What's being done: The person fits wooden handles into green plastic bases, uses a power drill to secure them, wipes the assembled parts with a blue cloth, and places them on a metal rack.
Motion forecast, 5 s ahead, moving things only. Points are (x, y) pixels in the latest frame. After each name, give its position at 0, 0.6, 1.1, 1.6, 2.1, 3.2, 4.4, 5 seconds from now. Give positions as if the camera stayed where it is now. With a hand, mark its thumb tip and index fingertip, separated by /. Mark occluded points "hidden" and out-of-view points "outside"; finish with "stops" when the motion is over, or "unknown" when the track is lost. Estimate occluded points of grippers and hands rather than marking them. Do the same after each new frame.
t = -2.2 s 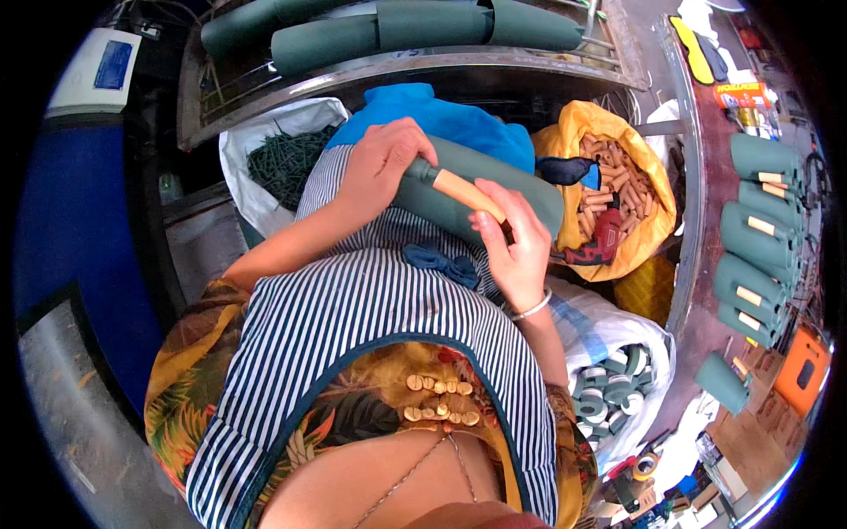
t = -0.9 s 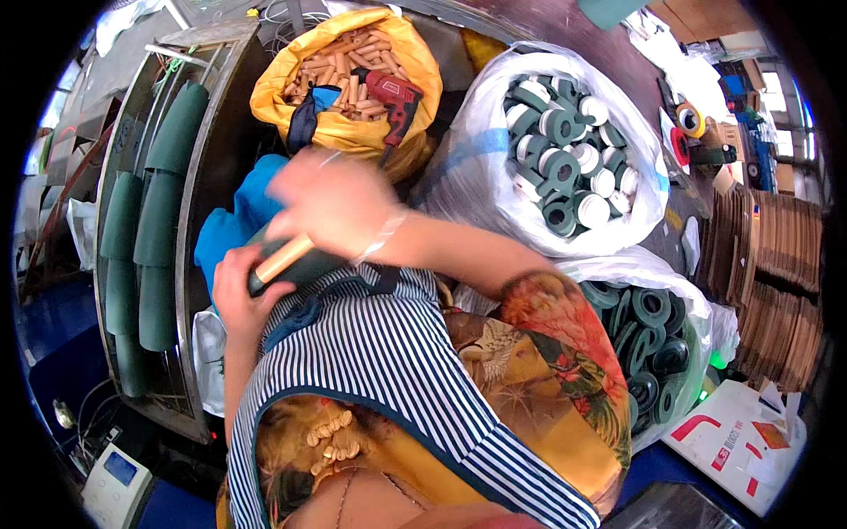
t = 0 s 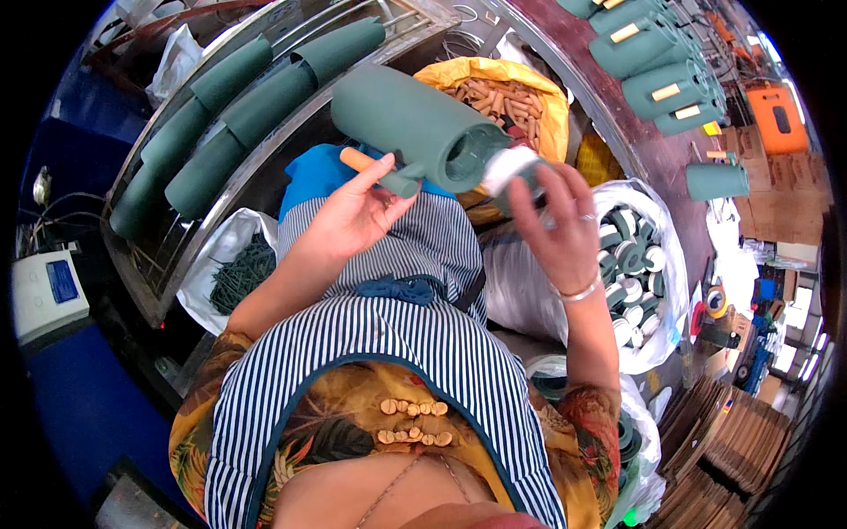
green plastic jug body: (413, 122) (399, 112) (407, 109) (399, 103) (394, 108) (363, 136) (335, 171) (369, 182)
wooden handle: (363, 163) (354, 156) (356, 149) (352, 149) (348, 150) (266, 121) (258, 153) (310, 111)
green and white lid: (515, 176) (469, 142) (471, 129) (471, 131) (466, 137) hidden hidden hidden
green ring base cap: hidden hidden hidden hidden hidden hidden (460, 129) (493, 148)
left hand: (386, 157)/(401, 161) (382, 149)/(402, 153) (382, 137)/(402, 142) (381, 140)/(400, 144) (384, 143)/(400, 149) (268, 149)/(260, 129) (211, 196)/(218, 166) (265, 121)/(283, 127)
right hand: (531, 200)/(514, 178) (494, 173)/(447, 157) (515, 153)/(452, 151) (509, 157)/(448, 150) (499, 157)/(447, 142) (602, 288)/(602, 285) (481, 168)/(467, 122) (507, 211)/(483, 164)

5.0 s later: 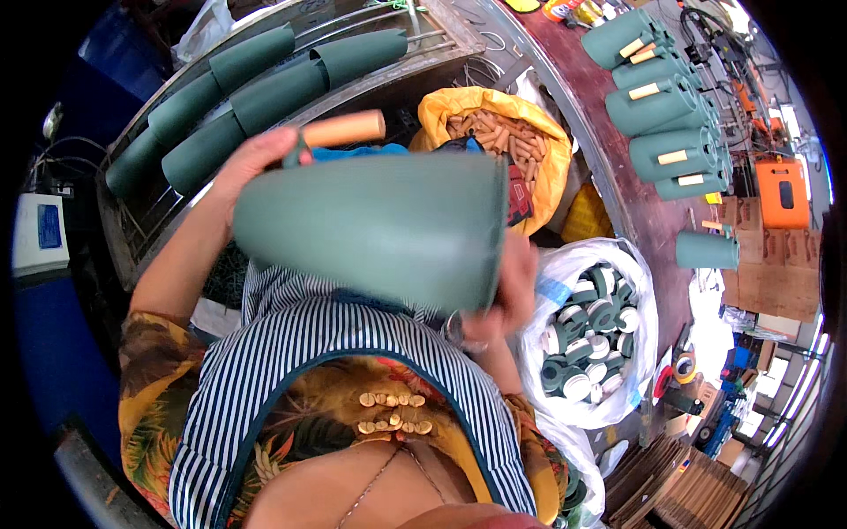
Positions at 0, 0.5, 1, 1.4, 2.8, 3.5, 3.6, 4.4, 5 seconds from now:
green plastic jug body: (377, 225) (372, 202) (631, 220) (692, 268) hidden hidden hidden hidden hidden
wooden handle: (343, 130) (397, 256) (626, 276) hidden hidden hidden hidden hidden hidden
green ring base cap: (500, 231) (449, 208) hidden hidden hidden hidden hidden hidden hidden
green plastic jug body: hidden hidden hidden hidden hidden (233, 346) (237, 318) (286, 228) (230, 167)
left hand: (297, 126)/(313, 135) (332, 265)/(340, 256) (549, 245)/(592, 253) (246, 218)/(244, 208) (219, 302)/(213, 301) (220, 393)/(223, 392) (215, 373)/(221, 365) (243, 220)/(260, 218) (180, 218)/(175, 216)
right hand: (494, 295)/(486, 241) (453, 192)/(427, 191) (652, 278)/(630, 266) (680, 238)/(678, 237) (620, 74)/(610, 52) (468, 106)/(438, 89) (406, 156)/(373, 138) (333, 239)/(288, 232) (300, 124)/(297, 104)

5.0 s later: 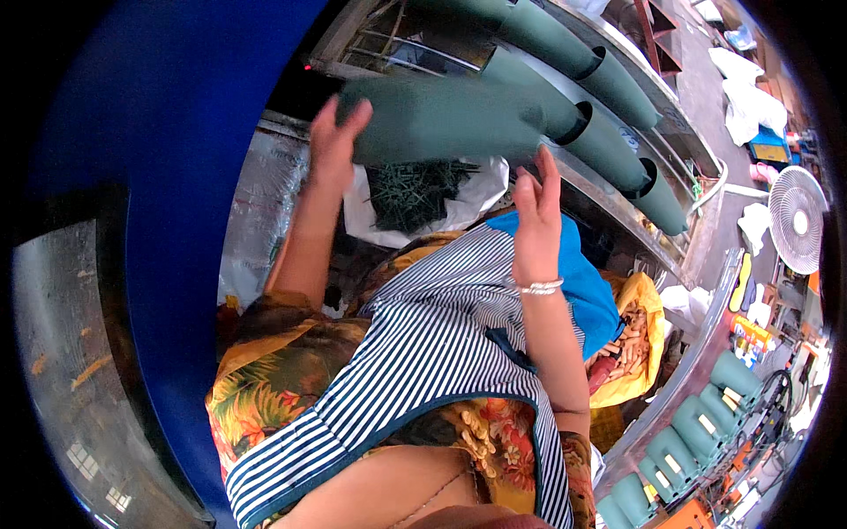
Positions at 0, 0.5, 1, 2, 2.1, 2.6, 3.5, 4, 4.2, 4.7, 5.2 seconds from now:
green plastic jug body: (443, 122) (413, 39) (398, 50) (413, 77) (413, 78) (439, 99) stops
green plastic jug body: (622, 90) (622, 90) (622, 90) (668, 98) (706, 118) (719, 298) (664, 251) (708, 383) (705, 418) (696, 365) (613, 439)
blue cloth: (571, 307) (571, 307) (571, 307) (571, 307) (571, 307) (571, 307) (589, 325) (638, 320) (692, 314) (599, 361) (659, 370)
green plastic jug body: (536, 93) (536, 93) (521, 91) (540, 126) stops
green plastic jug body: (606, 149) (606, 149) (636, 136) (628, 195) stops
green plastic jug body: (659, 200) (659, 200) (681, 189) (668, 225) stops
left hand: (367, 100)/(365, 88) (396, 2)/(361, 0) (389, 13)/(369, 1) (414, 49)/(416, 36) (415, 49)/(416, 35) (633, 151)/(655, 148) (665, 210)/(667, 186) (666, 347)/(684, 322) (643, 387)/(667, 391) (656, 278)/(650, 284) (628, 376)/(632, 351)
right hand: (521, 177)/(536, 157) (563, 234)/(562, 222) (592, 205)/(585, 198) (701, 110)/(707, 113) (739, 127)/(744, 129) (700, 274)/(706, 274) (606, 337)/(601, 338) (632, 359)/(655, 349) (699, 326)/(719, 316) (669, 350)/(680, 315) (654, 408)/(666, 378)

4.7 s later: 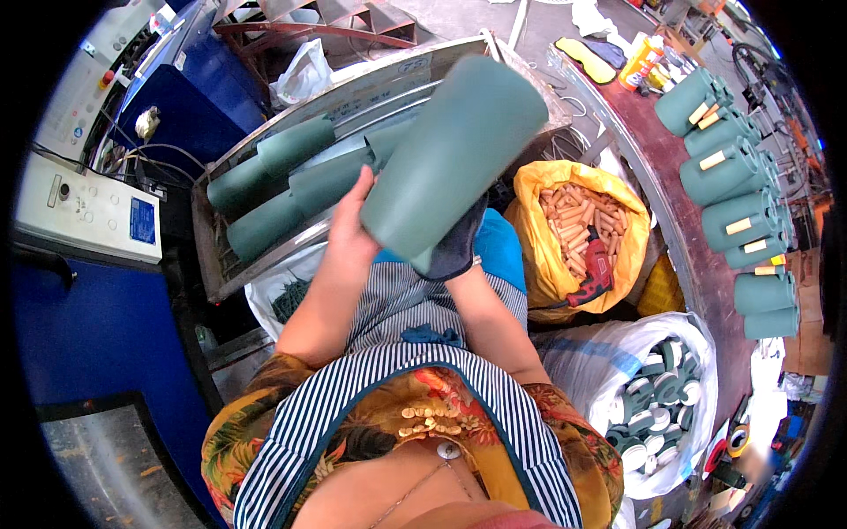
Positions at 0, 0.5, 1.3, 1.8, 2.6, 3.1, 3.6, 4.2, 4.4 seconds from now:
green plastic jug body: (454, 156) (442, 274) (420, 274) (465, 282) (448, 306) (435, 303) (429, 303) (421, 300) (422, 298)
blue cloth: (457, 245) (479, 195) (547, 247) stops
red power drill: (594, 268) (594, 268) (593, 272) (603, 268) (544, 275) (509, 312) (495, 309) (476, 304) (465, 304)
left hand: (372, 172)/(388, 175) (402, 230)/(400, 217) (365, 239)/(368, 236) (391, 234)/(405, 244) (406, 293)/(405, 278) stops
right hand: (452, 178)/(438, 154) (470, 218)/(470, 192) (595, 285)/(599, 296) (610, 276)/(599, 270) (589, 309)/(555, 300) (562, 332)/(538, 336) (561, 330)/(534, 334) (557, 323)/(534, 331) (551, 326)/(533, 332)

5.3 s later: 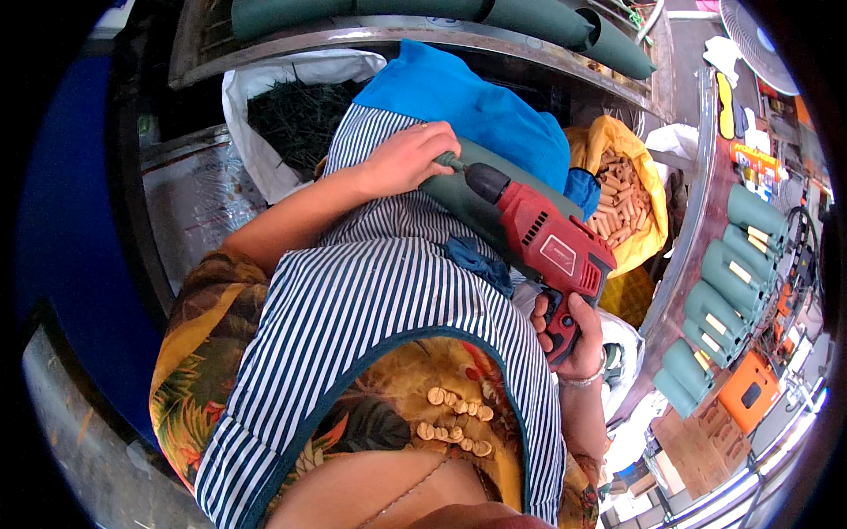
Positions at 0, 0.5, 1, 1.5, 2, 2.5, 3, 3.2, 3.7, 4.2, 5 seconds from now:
green plastic jug body: (487, 198) (488, 192) (498, 167) (489, 158) (517, 162) (490, 150) (477, 161) (464, 166) (505, 185) (501, 188) (603, 158)
red power drill: (552, 247) (611, 303) (596, 249) (592, 244) stops
wooden handle: hidden hidden hidden hidden hidden (539, 141) (523, 145) (501, 159) (474, 180) (472, 154) (536, 145)
left hand: (445, 170)/(452, 153) (432, 153)/(438, 137) (440, 121)/(454, 93) (433, 79)/(445, 63) (455, 80)/(481, 58) (465, 84)/(488, 63) (461, 86)/(474, 74) (448, 78)/(476, 90) (467, 88)/(483, 111) (452, 153)/(482, 122) (555, 162)/(560, 179)
right hand: (576, 295)/(550, 279) (613, 352)/(591, 325) (587, 259)/(585, 242) (610, 193)/(614, 195) (637, 187)/(647, 185) (536, 154)/(552, 120) (522, 160)/(529, 124) (500, 177)/(506, 140) (464, 191)/(469, 166) (611, 302)/(624, 307) (579, 269)/(653, 272)

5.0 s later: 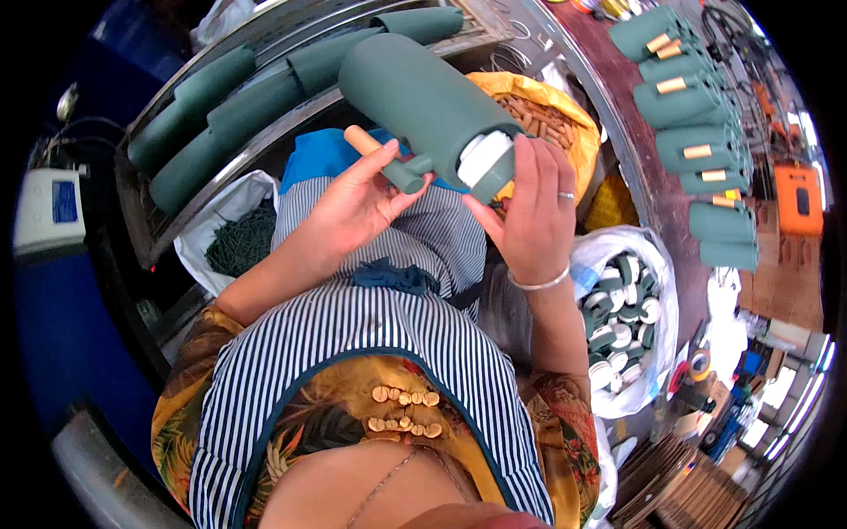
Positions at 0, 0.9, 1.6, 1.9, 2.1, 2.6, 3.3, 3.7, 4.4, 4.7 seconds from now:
green plastic jug body: (421, 106) (321, 85) (431, 53) (379, 150) (380, 146) (339, 194) (323, 206) (333, 207) (398, 177) (392, 180)
wooden handle: (365, 143) (306, 144) (325, 65) (335, 126) (329, 127) (274, 169) (266, 141) (279, 158) (462, 177) hidden
green and white lid: (488, 164) (414, 98) hidden hidden hidden hidden hidden hidden (391, 121) (382, 113)
green ring base cap: hidden hidden hidden hidden hidden (471, 147) (433, 136) (443, 146) hidden hidden
left hand: (386, 142)/(408, 150) (335, 129)/(353, 125) (331, 99)/(331, 74) (318, 142)/(321, 116) (301, 150)/(303, 124) (235, 202)/(236, 182) (237, 163)/(252, 166) (265, 192)/(259, 177) (247, 342)/(244, 345) (281, 397)/(285, 397)
right hand: (478, 201)/(530, 141) (392, 131)/(432, 84) (518, 236)/(522, 225) (560, 442)/(564, 447) (572, 441)/(579, 444) (497, 177)/(501, 125) (430, 211)/(407, 159) (448, 145)/(418, 137) (447, 159)/(448, 128) (438, 147)/(442, 119)

